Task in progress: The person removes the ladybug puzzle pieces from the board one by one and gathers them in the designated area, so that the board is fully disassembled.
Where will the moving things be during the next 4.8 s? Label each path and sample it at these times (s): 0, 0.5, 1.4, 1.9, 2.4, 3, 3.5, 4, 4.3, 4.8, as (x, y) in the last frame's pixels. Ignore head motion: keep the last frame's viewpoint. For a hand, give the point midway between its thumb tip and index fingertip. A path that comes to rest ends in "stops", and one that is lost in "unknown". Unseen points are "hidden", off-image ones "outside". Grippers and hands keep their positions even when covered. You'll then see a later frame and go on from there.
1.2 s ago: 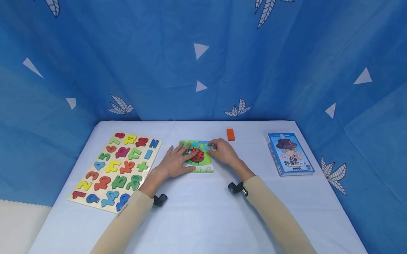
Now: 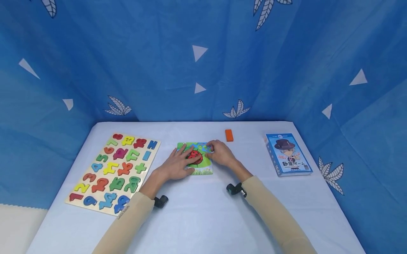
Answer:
blue and green corner jigsaw piece with sun: (205, 147) (205, 148) (204, 148) (205, 148) (204, 148) (204, 148) (215, 149) (235, 148) (240, 148) (239, 148)
right hand: (206, 151) (206, 152) (206, 149) (207, 147) (206, 147) (206, 145) (218, 145) (239, 145) (244, 144) (244, 144)

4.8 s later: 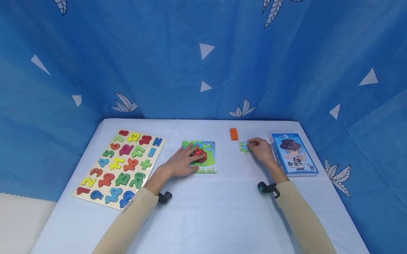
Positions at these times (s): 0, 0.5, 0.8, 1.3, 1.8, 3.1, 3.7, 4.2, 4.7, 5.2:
right hand: (249, 144) (249, 144) (249, 144) (249, 145) (249, 145) (246, 143) (213, 149) (205, 149) stops

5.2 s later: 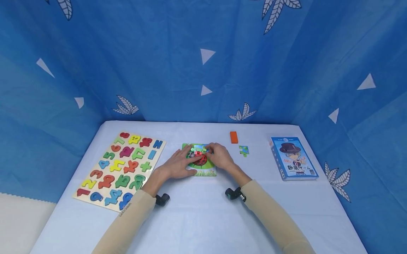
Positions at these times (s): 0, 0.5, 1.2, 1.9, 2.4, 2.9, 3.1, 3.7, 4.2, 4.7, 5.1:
blue, green and red edge jigsaw piece: (198, 149) (198, 149) (199, 149) (222, 148) (231, 148) stops
right hand: (204, 152) (204, 151) (204, 150) (228, 146) (237, 147) stops

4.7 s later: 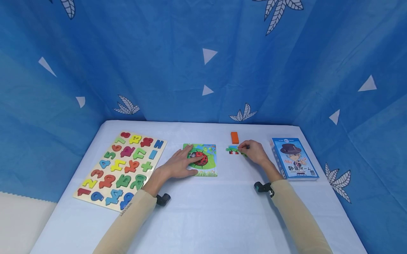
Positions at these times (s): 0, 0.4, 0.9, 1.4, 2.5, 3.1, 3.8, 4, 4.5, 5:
right hand: (240, 150) (240, 150) (240, 150) (239, 146) (194, 153) (194, 152) (194, 153) (194, 152) (193, 147) (193, 148)

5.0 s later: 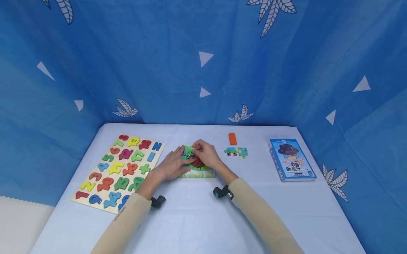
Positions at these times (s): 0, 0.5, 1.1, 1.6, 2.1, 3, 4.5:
green corner jigsaw piece with ladybug eyes: (188, 151) (191, 150) (211, 149) (218, 150) stops
right hand: (191, 150) (195, 147) (214, 145) (221, 147) (222, 148) (222, 149) (216, 152)

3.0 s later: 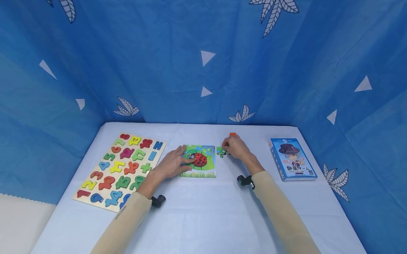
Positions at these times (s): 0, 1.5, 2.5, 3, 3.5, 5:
right hand: (223, 149) (217, 151) (211, 162) stops

